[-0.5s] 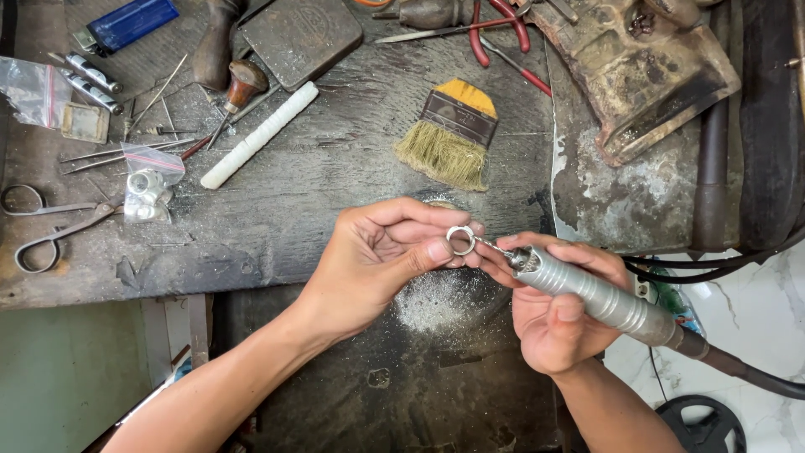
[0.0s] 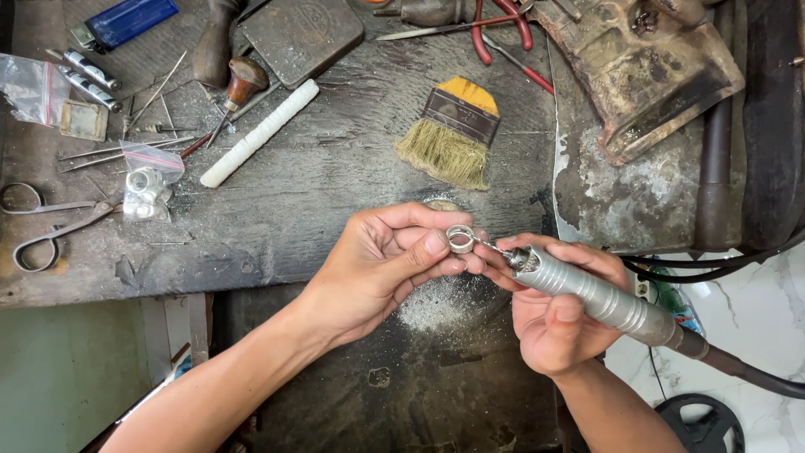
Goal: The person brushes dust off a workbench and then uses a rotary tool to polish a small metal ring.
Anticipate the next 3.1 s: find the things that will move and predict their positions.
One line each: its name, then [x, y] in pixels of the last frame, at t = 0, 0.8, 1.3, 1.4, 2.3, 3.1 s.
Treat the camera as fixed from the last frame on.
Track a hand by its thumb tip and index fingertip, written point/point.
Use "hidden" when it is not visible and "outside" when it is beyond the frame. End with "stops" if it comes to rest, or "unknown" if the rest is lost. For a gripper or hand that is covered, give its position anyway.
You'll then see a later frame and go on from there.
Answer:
small silver ring: [460, 239] [454, 227] [443, 215] [443, 216] [421, 198] [395, 194]
silver rotary tool handpiece: [596, 297] [588, 270] [580, 259] [580, 260] [565, 225] [560, 230]
left hand: [443, 247]/[464, 224] [442, 235]/[455, 209] [441, 238]/[434, 184] [441, 239]/[434, 185] [419, 216]/[411, 168] [276, 131]/[260, 113]
right hand: [565, 299]/[565, 253] [558, 267]/[555, 225] [552, 259]/[549, 221] [550, 257]/[548, 220] [534, 221]/[531, 190] [522, 227]/[521, 195]

